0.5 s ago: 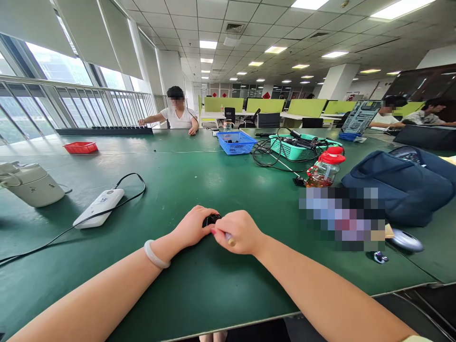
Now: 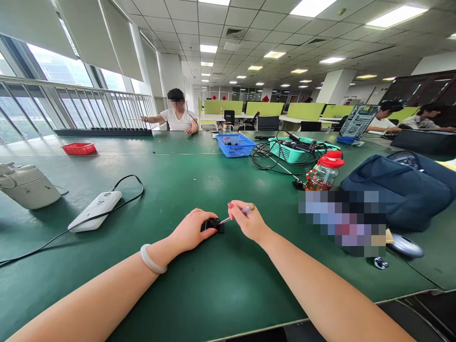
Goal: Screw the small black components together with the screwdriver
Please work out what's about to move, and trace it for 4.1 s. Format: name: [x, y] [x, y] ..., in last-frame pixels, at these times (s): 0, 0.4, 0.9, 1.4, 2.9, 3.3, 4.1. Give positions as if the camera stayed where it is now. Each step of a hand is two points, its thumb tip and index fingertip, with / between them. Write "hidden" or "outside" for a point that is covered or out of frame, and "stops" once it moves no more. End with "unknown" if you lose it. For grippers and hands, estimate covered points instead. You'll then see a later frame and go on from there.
small screwdriver with lilac handle and gold cap: [237, 214] [231, 230] [226, 246] [226, 246] [238, 214] [238, 216] [228, 240]
right hand: [229, 202]/[235, 220] [218, 227]/[228, 236] [211, 238]/[223, 245] [212, 237]/[223, 244] [233, 198]/[237, 217] [227, 204]/[234, 221] [214, 233]/[225, 242]

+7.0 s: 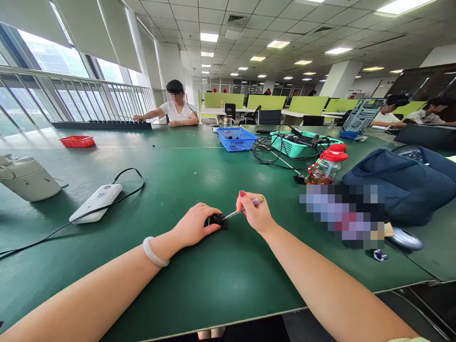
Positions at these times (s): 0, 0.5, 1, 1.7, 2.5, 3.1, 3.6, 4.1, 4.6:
small screwdriver with lilac handle and gold cap: [243, 208] [236, 228] [232, 238] [229, 247] [229, 244] [239, 222] [236, 218] [239, 218] [240, 216]
right hand: [239, 191]/[240, 215] [221, 224]/[232, 234] [216, 239]/[228, 238] [208, 246]/[224, 243] [209, 243]/[225, 240] [228, 213]/[233, 228] [226, 211]/[234, 227] [229, 209]/[237, 226] [230, 206]/[238, 224]

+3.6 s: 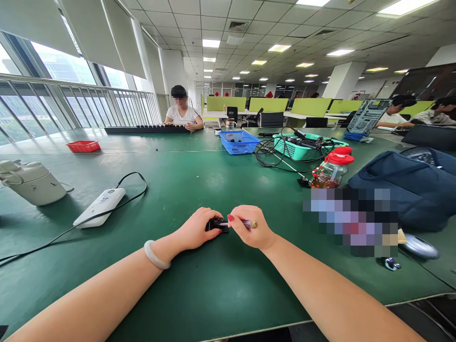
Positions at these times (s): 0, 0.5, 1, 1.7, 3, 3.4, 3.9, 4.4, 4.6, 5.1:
small screwdriver with lilac handle and gold cap: [239, 223] [242, 223] [243, 221] [243, 212] [232, 247] [232, 247] [232, 245] [244, 219] [244, 219] [244, 210]
right hand: [229, 216]/[237, 232] [232, 214]/[241, 231] [233, 210]/[241, 229] [238, 194]/[239, 216] [214, 246]/[230, 246] [212, 251]/[229, 246] [217, 244]/[229, 244] [237, 207]/[239, 227] [235, 208]/[239, 228] [240, 189]/[241, 214]

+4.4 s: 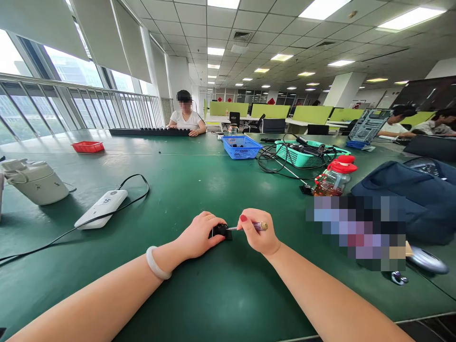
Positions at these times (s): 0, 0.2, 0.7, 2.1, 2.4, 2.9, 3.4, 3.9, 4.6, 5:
small screwdriver with lilac handle and gold cap: [249, 227] [248, 227] [249, 217] [239, 253] [238, 258] [250, 215] [245, 199] [237, 210] [240, 208] [229, 221]
right hand: [242, 215]/[243, 235] [241, 215]/[243, 235] [245, 196]/[245, 221] [222, 249]/[233, 253] [220, 250]/[234, 254] [244, 203]/[245, 220] [243, 194]/[242, 194] [237, 205]/[244, 189] [239, 207]/[241, 192] [227, 224]/[221, 215]

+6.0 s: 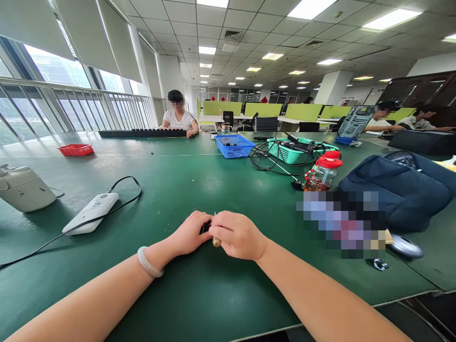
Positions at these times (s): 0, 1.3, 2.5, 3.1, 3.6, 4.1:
small screwdriver with lilac handle and gold cap: [216, 235] [231, 209] [227, 216] [230, 212] stops
left hand: [213, 232]/[213, 232] [215, 233]/[218, 224] stops
right hand: [216, 233]/[209, 241] [226, 208]/[231, 204] [224, 217]/[225, 217] [226, 211]/[229, 210] [227, 210]/[230, 208] [227, 208]/[231, 206]

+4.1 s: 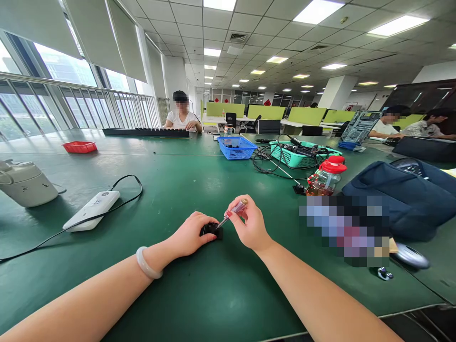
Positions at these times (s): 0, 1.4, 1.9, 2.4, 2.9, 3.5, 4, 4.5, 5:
small screwdriver with lilac handle and gold cap: [232, 213] [232, 212] [229, 221] [227, 222] [232, 214] [223, 231] [219, 239] [223, 232] [223, 230]
right hand: [229, 211]/[232, 209] [229, 209]/[234, 208] [226, 223]/[226, 225] [224, 224]/[225, 227] [228, 212]/[231, 212] [222, 233]/[220, 236] [220, 237]/[215, 244] [221, 232]/[218, 236] [222, 232]/[218, 234]

